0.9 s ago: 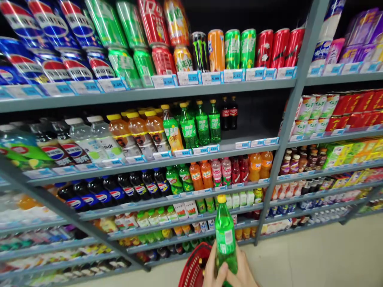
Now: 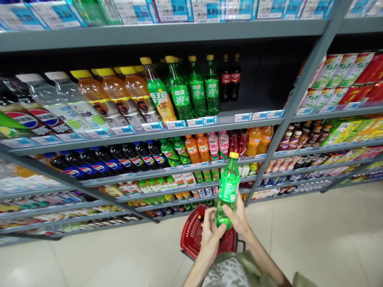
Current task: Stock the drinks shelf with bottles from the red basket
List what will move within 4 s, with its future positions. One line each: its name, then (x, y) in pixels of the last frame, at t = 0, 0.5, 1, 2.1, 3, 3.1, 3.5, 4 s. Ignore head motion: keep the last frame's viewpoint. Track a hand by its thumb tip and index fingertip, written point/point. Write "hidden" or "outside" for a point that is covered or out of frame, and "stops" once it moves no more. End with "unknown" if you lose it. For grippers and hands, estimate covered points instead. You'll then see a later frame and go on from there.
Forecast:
green Sprite bottle with yellow cap: (228, 192) (225, 205) (225, 210) (220, 206) (218, 208) (220, 208) stops
left hand: (223, 223)/(217, 211) (219, 225)/(208, 226) (213, 236)/(218, 242) (203, 217)/(217, 232) (213, 225)/(219, 229) (210, 219)/(218, 228) (206, 226)/(212, 219) (218, 232)/(207, 225)
right hand: (223, 204)/(224, 189) (238, 171)/(229, 174) (236, 172)/(227, 172) (232, 170)/(224, 170) (228, 174)/(219, 173) (230, 173)/(220, 172) (236, 170)/(227, 167) (234, 171)/(229, 171)

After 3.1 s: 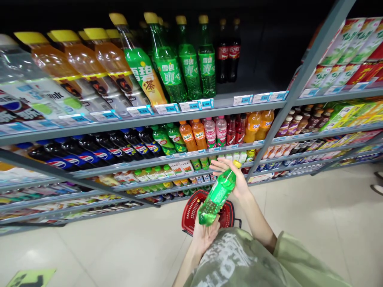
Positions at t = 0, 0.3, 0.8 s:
left hand: (208, 205)/(216, 213) (205, 212)/(210, 205) (216, 217)/(205, 211)
right hand: (229, 161)/(218, 160) (235, 158)/(224, 155) (232, 159)/(227, 158)

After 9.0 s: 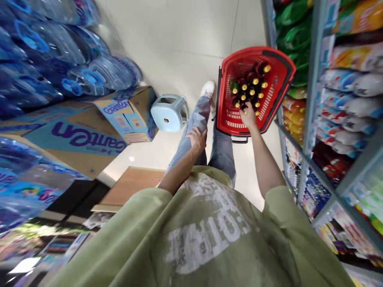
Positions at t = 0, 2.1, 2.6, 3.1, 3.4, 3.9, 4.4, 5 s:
green Sprite bottle with yellow cap: (235, 87) (229, 171) (254, 218) hidden hidden hidden hidden hidden
left hand: (204, 140)/(202, 130) (194, 147)/(191, 141) (243, 175)/(238, 167) unknown
right hand: (241, 107)/(245, 99) (226, 164)/(229, 163) (252, 218)/(252, 213) outside unknown

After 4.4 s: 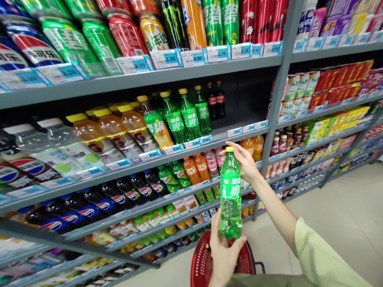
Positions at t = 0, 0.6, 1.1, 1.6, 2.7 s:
green Sprite bottle with yellow cap: (230, 195) (220, 198) (218, 196) (216, 198) (220, 202)
left hand: (240, 233)/(220, 209) (215, 224)/(223, 225) (221, 226)/(206, 214) unknown
right hand: (233, 148)/(226, 143) (234, 146)/(222, 143) (226, 145)/(215, 143) (224, 146)/(211, 149) (213, 166)/(212, 162)

